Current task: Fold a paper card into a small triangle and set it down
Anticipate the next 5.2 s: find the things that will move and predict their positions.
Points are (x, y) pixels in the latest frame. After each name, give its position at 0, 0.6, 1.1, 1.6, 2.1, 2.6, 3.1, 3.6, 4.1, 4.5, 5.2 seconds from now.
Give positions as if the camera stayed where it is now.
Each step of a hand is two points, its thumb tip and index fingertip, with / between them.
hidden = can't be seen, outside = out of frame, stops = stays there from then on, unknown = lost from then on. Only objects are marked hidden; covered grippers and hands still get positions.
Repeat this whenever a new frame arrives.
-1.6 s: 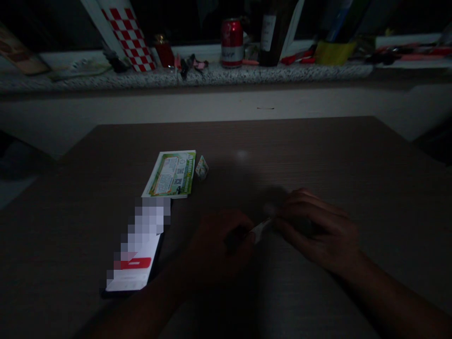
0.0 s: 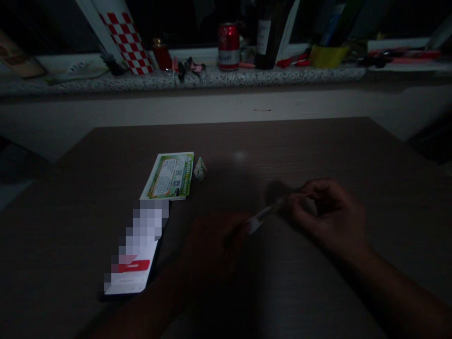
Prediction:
folded printed paper card: (265, 215) (266, 215) (274, 226) (272, 230) (259, 219) (266, 224) (266, 229) (268, 226) (265, 220) (265, 222) (258, 223)
left hand: (247, 228)/(255, 221) (245, 220)/(252, 219) (256, 230)/(258, 229) (253, 229)/(254, 235) (243, 218)/(244, 223) (251, 226)/(251, 229) (260, 242)/(264, 247) (254, 240)/(259, 240) (250, 233)/(253, 232) (253, 242)/(272, 222) (254, 247)/(254, 251)
right hand: (288, 206)/(297, 199) (275, 221)/(269, 217) (267, 230)/(267, 230) (265, 233)/(268, 235) (279, 222)/(280, 226) (274, 226)/(272, 226) (273, 239)/(273, 243) (286, 226)/(288, 230) (276, 228)/(274, 221) (267, 238)/(266, 239) (264, 239)/(265, 244)

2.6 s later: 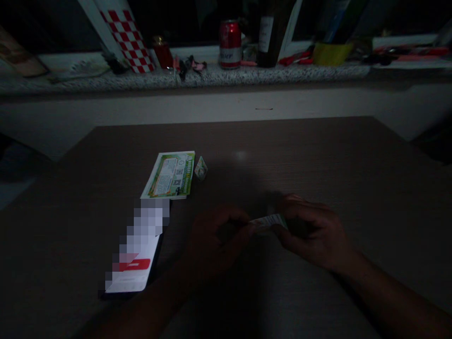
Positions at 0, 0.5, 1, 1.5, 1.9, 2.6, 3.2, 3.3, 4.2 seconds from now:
folded printed paper card: (267, 224) (267, 229) (268, 227) (266, 220) (266, 222) (258, 223) (255, 231) stops
left hand: (252, 226)/(251, 229) (261, 243)/(265, 247) (255, 241)/(260, 241) (251, 233)/(253, 233) (254, 243)/(273, 222) (254, 247)/(254, 251) (242, 256)/(254, 255) (243, 254)/(250, 256) (244, 229)/(242, 235)
right hand: (275, 227)/(273, 226) (274, 239)/(274, 244) (288, 227)/(289, 231) (277, 228)/(275, 222) (268, 239)/(267, 240) (265, 239)/(266, 245) (266, 240)/(263, 239) (267, 243)/(266, 243) (266, 243)/(265, 247)

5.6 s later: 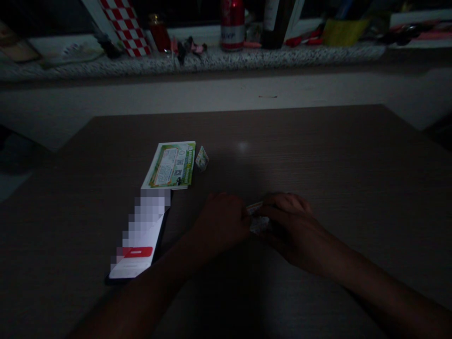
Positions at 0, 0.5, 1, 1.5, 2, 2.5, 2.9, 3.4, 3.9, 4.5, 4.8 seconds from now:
folded printed paper card: (258, 218) (255, 218) (253, 220) (253, 220) (261, 216) (268, 221) hidden hidden hidden (303, 215) (281, 226)
left hand: (249, 218)/(243, 224) (256, 226)/(244, 221) (235, 220)/(235, 218) (239, 227)/(243, 224) (252, 220)/(250, 226) (265, 232)/(264, 236) (267, 239)/(267, 241) (266, 234)/(268, 240) (270, 240)/(270, 243) (242, 214)/(245, 218) (260, 225)/(263, 208)
right hand: (265, 230)/(255, 219) (266, 231)/(250, 215) (265, 232)/(250, 217) (268, 235)/(253, 223) (276, 226)/(269, 226) (278, 235)/(272, 239) (284, 240)/(280, 249) (288, 238)/(283, 244) (285, 239)/(282, 245) (321, 212)/(324, 213) (291, 216)/(292, 219)

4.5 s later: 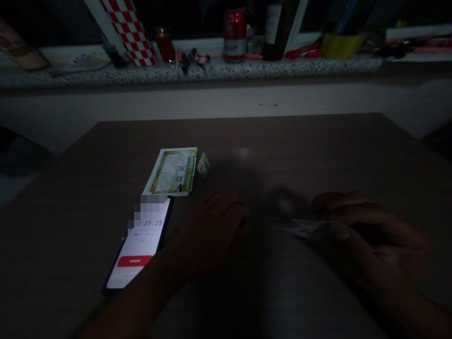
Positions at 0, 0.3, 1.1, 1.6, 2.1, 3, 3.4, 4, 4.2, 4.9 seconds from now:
folded printed paper card: (305, 227) (283, 237) (258, 236) (262, 236) (259, 233) (259, 234) (261, 238) (267, 247) (266, 242) (262, 223)
left hand: (244, 224)/(247, 228) (261, 236)/(265, 218) (247, 230)/(252, 228) (255, 252)/(261, 233) (252, 245)/(254, 243) (248, 234)/(248, 232) (249, 231)/(248, 228) (255, 226)/(252, 230) (256, 226)/(253, 230) (237, 214)/(234, 219)
right hand: (323, 225)/(326, 227) (293, 228)/(294, 231) (264, 234)/(258, 234) (269, 252)/(257, 237) (267, 247)/(259, 241) (264, 227)/(252, 212) (261, 225)/(256, 217) (264, 227)/(261, 230) (266, 228)/(263, 232) (279, 228)/(276, 226)

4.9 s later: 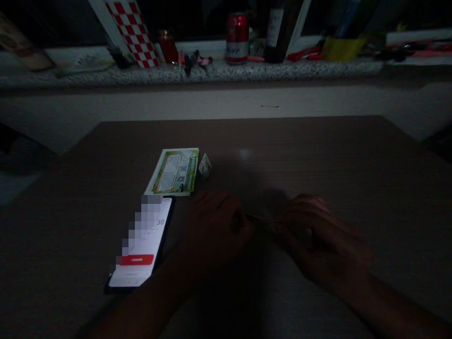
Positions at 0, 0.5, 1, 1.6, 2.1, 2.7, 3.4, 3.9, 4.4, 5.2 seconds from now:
folded printed paper card: (264, 223) (267, 219) (267, 207) (262, 230) (271, 232) (271, 232) (272, 232) (267, 234) (268, 232) (269, 236)
left hand: (238, 214)/(236, 219) (243, 213)/(242, 215) (244, 215)/(237, 225) (259, 236)/(270, 219) (265, 237)/(271, 239) (272, 250)/(270, 258) (263, 247)/(268, 253) (258, 229)/(261, 232) (259, 229)/(261, 234) (260, 232)/(254, 247)
right hand: (281, 228)/(278, 226) (287, 222)/(283, 219) (291, 223)/(288, 224) (276, 243)/(266, 245) (277, 237)/(278, 241) (277, 243)/(282, 249) (288, 230)/(293, 236) (278, 233)/(275, 228) (273, 229)/(273, 231) (280, 245)/(277, 248)

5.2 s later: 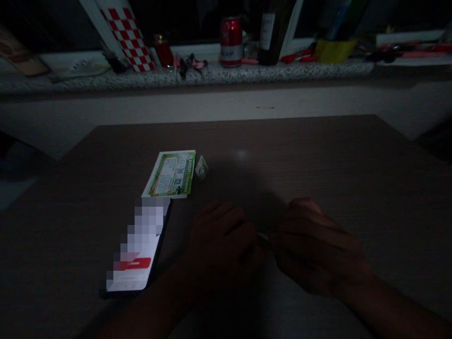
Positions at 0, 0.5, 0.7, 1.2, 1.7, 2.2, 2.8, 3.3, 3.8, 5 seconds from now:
folded printed paper card: (263, 236) (273, 226) (267, 238) (280, 249) (273, 223) (266, 229) (266, 228) (266, 231) (266, 226) (257, 237)
left hand: (254, 233)/(248, 248) (231, 218)/(230, 227) (238, 222)/(247, 223) (264, 241)/(270, 237) (247, 229)/(255, 224) (259, 239)/(262, 238) (258, 238)/(263, 240) (258, 247)/(264, 251) (253, 237)/(258, 238) (246, 235)/(254, 234)
right hand: (274, 244)/(270, 248) (296, 230)/(295, 234) (285, 222)/(279, 223) (269, 238)/(270, 234) (288, 226)/(287, 222) (272, 233)/(275, 237) (271, 234)/(275, 240) (272, 239)/(278, 248) (284, 224)/(288, 231) (266, 231)/(265, 237)

